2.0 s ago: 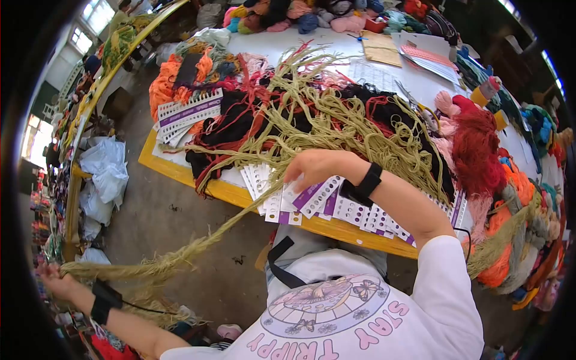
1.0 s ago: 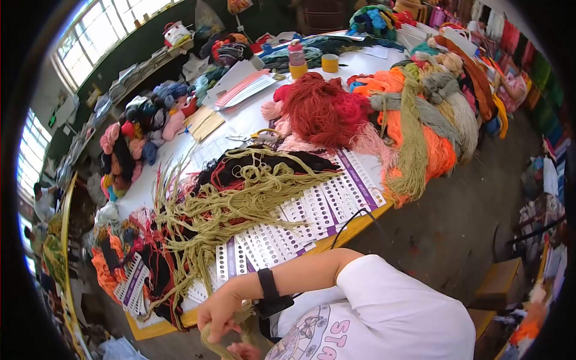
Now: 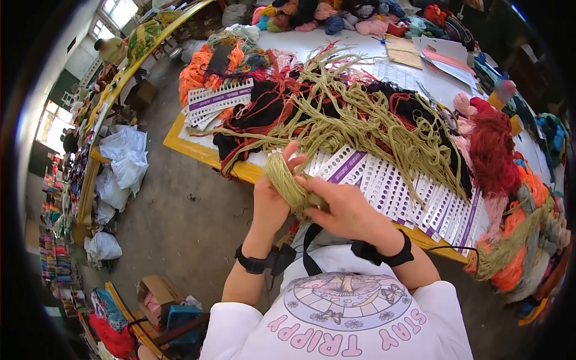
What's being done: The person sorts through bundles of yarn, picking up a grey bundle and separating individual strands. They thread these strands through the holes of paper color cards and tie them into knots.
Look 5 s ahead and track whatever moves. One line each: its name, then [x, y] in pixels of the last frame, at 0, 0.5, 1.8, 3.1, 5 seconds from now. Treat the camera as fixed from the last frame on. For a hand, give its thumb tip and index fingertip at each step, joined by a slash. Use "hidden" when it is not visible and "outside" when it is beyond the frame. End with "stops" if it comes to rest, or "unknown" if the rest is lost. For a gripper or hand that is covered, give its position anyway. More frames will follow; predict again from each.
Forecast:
olive green yarn bundle: [286, 183] [316, 168] [535, 101] [510, 134] hidden
left hand: [298, 176]/[294, 148] [313, 185]/[306, 179] [407, 135]/[408, 135] [350, 161]/[350, 157] unknown
right hand: [314, 210]/[305, 189] [329, 177]/[326, 151] [532, 101]/[543, 92] [527, 124]/[526, 126] unknown

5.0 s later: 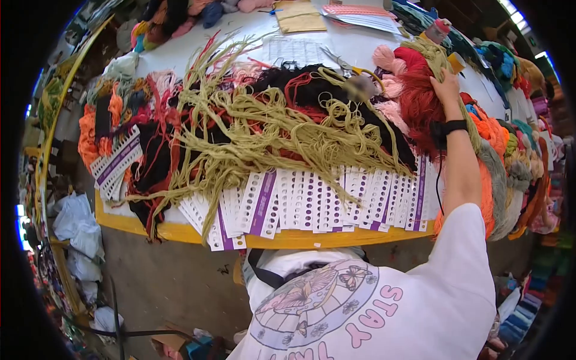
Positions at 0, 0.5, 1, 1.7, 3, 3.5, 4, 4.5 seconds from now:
tangle of olive green strands: [270, 135] hidden hidden [244, 129] [256, 123] [245, 118] [244, 123] [216, 120]

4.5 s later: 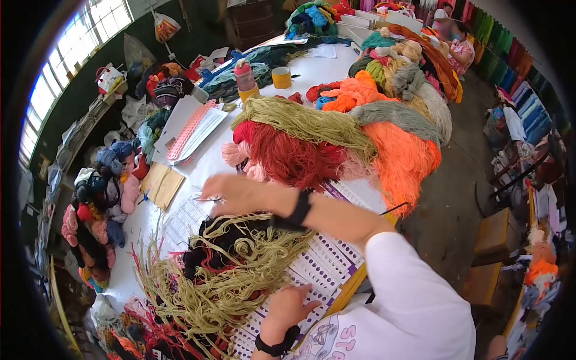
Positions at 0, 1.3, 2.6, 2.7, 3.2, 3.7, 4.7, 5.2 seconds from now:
grey yarn bundle: [398, 115] [437, 111] [219, 281] [223, 296] [144, 308] outside outside outside
left hand: [318, 304]/[309, 288] [271, 306]/[260, 286] [216, 298]/[206, 278] [228, 306]/[210, 287] [158, 334]/[154, 319] unknown
right hand: [218, 209]/[209, 199] [457, 65]/[447, 56] [222, 299]/[211, 285] [233, 304]/[221, 288] [172, 303]/[157, 294] [170, 355]/[159, 343] unknown

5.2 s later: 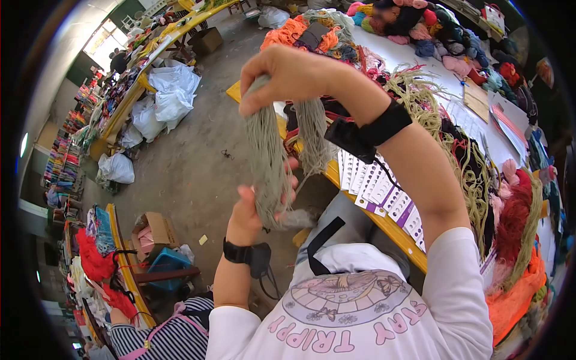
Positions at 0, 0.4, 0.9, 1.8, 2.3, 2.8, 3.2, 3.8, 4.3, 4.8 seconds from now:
grey yarn bundle: [265, 135] [251, 145] [168, 129] [292, 166] [352, 159] [360, 157] [360, 155] [349, 162] [247, 204] [294, 158]
grey yarn strand: hidden hidden hidden hidden hidden [379, 158] [383, 157] [379, 156] [446, 176] [337, 132]
left hand: [247, 185]/[289, 171] [262, 233]/[277, 235] [117, 93]/[138, 69] [283, 148]/[301, 146] [348, 132]/[374, 139] [374, 142]/[383, 145] [379, 143]/[385, 145] [340, 137]/[351, 139] [201, 187]/[206, 186] [319, 149]/[340, 138]
right hand: [242, 111]/[249, 94] [243, 108]/[244, 93] [360, 164]/[357, 153] [357, 183]/[354, 168] [369, 160]/[367, 154] [389, 154]/[383, 155] [392, 151]/[384, 155] [396, 146]/[391, 150] [552, 142]/[553, 148] [352, 104]/[346, 110]

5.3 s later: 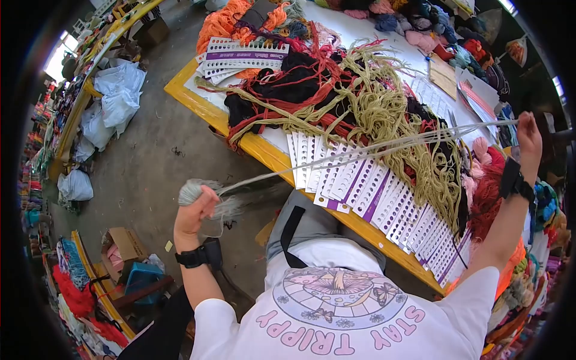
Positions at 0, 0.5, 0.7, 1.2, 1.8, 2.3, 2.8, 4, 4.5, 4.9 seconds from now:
grey yarn bundle: [198, 193] [158, 214] [184, 179] [208, 168] [215, 165] [272, 143] [265, 143] [249, 129] [140, 141] [91, 135]
grey yarn strand: [378, 148] [386, 162] [401, 160] [370, 161] [439, 178] [365, 162] [361, 165] [359, 155] [210, 114] [246, 132]
left hand: [207, 191]/[212, 197] [140, 188]/[145, 185] [204, 169]/[210, 167] [229, 153]/[236, 153] [218, 149]/[229, 145] [304, 133]/[307, 134] [286, 136]/[283, 140] [262, 130]/[263, 134] [111, 108]/[123, 106] [58, 111]/[72, 95]
right hand: [530, 117]/[528, 115] [548, 150]/[546, 144] [493, 106]/[486, 96] [398, 115]/[390, 122] unknown

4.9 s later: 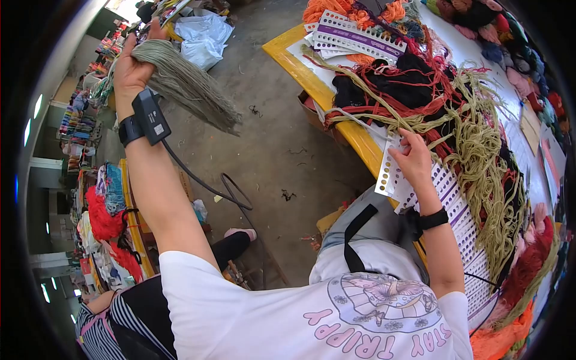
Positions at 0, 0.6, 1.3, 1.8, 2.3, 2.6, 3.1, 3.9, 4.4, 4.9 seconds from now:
grey yarn bundle: [176, 72] [373, 156] [409, 167] [409, 164] [291, 156] [296, 133] [369, 135] [370, 130] [363, 128] [363, 129]
grey yarn strand: hidden hidden [437, 170] [427, 161] [483, 196] [473, 192] [452, 185] [458, 188] [456, 188] [455, 176]
left hand: [136, 39]/[157, 26] [370, 124]/[403, 132] [417, 139]/[436, 154] [427, 147]/[438, 154] [236, 131]/[243, 125] [307, 119]/[312, 121] [399, 140]/[399, 140] [394, 136]/[396, 141] [385, 138]/[385, 143] [389, 130]/[389, 134]
right hand: [393, 151]/[401, 133] [377, 177]/[378, 169] [449, 163]/[440, 166] [432, 167]/[427, 168] [553, 205]/[553, 207] [502, 159]/[499, 152] [407, 143]/[404, 142] [411, 140]/[411, 141] [403, 139]/[403, 140] [398, 143]/[401, 139]

